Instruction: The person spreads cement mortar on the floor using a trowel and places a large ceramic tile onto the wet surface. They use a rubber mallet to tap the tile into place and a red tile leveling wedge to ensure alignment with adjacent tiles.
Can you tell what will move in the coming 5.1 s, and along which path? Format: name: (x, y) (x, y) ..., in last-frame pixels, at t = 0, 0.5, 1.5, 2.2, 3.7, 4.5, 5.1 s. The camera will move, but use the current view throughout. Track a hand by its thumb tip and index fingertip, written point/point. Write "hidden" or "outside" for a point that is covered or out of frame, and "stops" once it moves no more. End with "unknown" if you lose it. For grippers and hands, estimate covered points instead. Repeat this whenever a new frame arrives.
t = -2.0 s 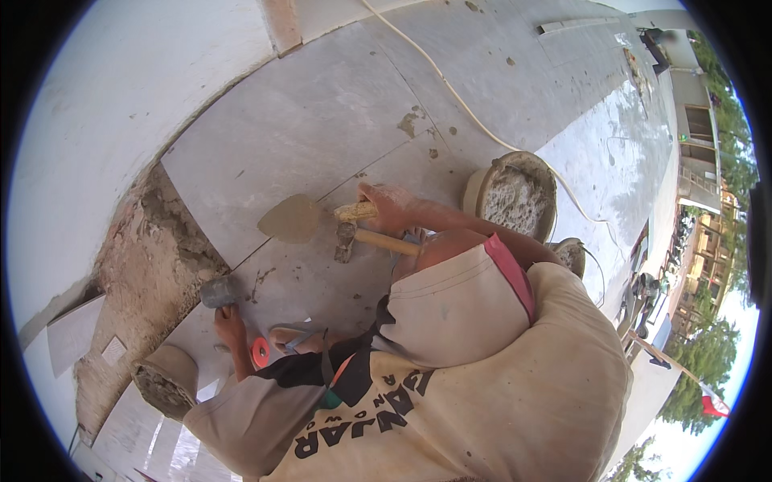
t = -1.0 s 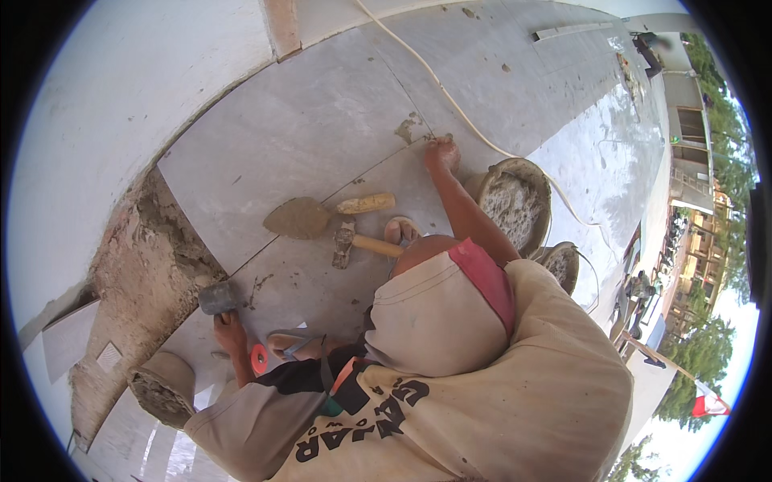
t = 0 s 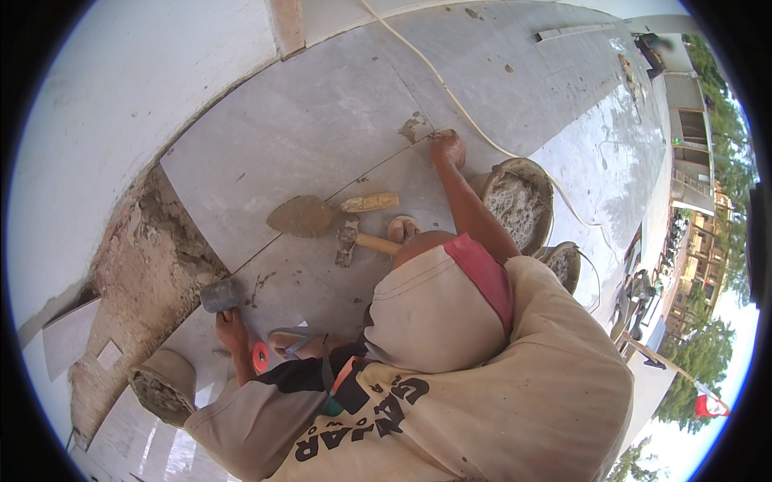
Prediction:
right hand: (438, 137)/(442, 137) (439, 136)/(441, 133) (433, 144)/(435, 138) (416, 150)/(423, 147) (448, 137)/(450, 139) (449, 132)/(453, 133) (446, 134)/(450, 132)

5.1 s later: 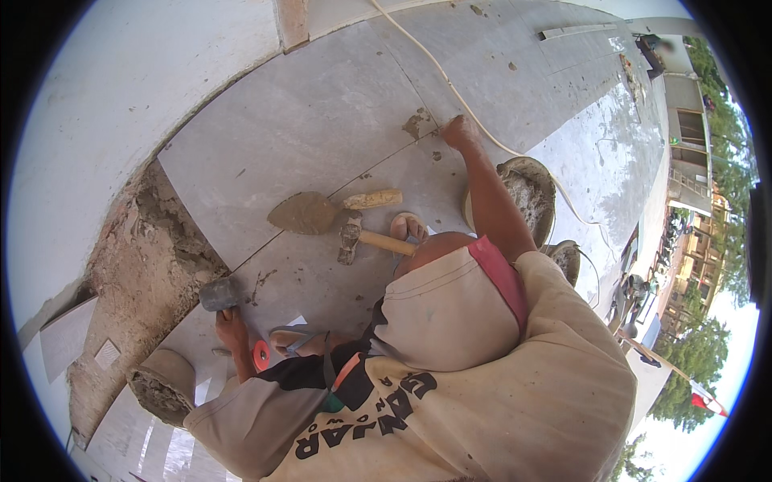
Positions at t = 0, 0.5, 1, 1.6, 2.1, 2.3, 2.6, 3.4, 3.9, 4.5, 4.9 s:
cement trowel with wooden handle: (329, 208) (329, 208) (329, 208) (329, 208) (329, 208) (329, 208) (329, 208) (330, 205) (372, 141) (496, 137) (489, 135)
left hand: (235, 306)/(230, 310) (235, 306)/(230, 310) (236, 304)/(230, 308) (230, 313)/(225, 318) (234, 306)/(228, 310) (234, 306)/(229, 309) (235, 305)/(229, 309) (235, 308)/(230, 316) (230, 313)/(223, 316) (209, 309)/(197, 309) (216, 305)/(205, 305)
right hand: (448, 130)/(453, 128) (449, 129)/(454, 127) (450, 131)/(455, 129) (430, 134)/(440, 132) (442, 130)/(455, 126) (447, 125)/(455, 123) (428, 133)/(432, 133) (376, 211)/(377, 192) (420, 179)/(425, 147) (508, 154)/(509, 167) (499, 147)/(504, 164)

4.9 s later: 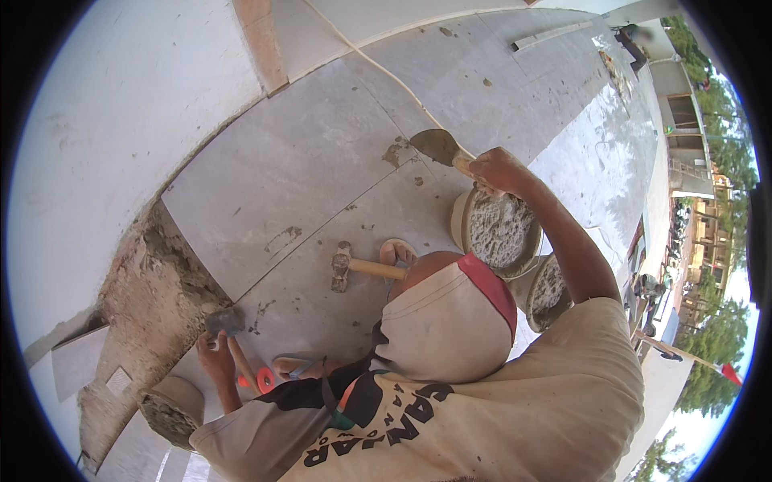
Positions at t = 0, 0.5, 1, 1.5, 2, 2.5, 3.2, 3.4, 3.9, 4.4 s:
cement trowel with wooden handle: (451, 154) (432, 151) (423, 135) (417, 147) (418, 149) (410, 137) (400, 127) (399, 124) (375, 123) (298, 329)
left hand: (221, 333)/(211, 334) (221, 331)/(214, 335) (219, 328)/(210, 329) (218, 324)/(209, 328) (220, 326)/(209, 329) (222, 328)/(209, 330) (224, 330)/(211, 331) (227, 330)/(212, 331) (233, 330)/(213, 334) (240, 336)/(233, 340)
right hand: (473, 165)/(481, 180) (450, 162)/(462, 174) (447, 147)/(456, 160) (434, 162)/(445, 167) (438, 161)/(450, 171) (432, 148)/(443, 159) (429, 141)/(432, 147) (433, 141)/(437, 148) (451, 136)/(445, 138) (359, 291)/(358, 289)

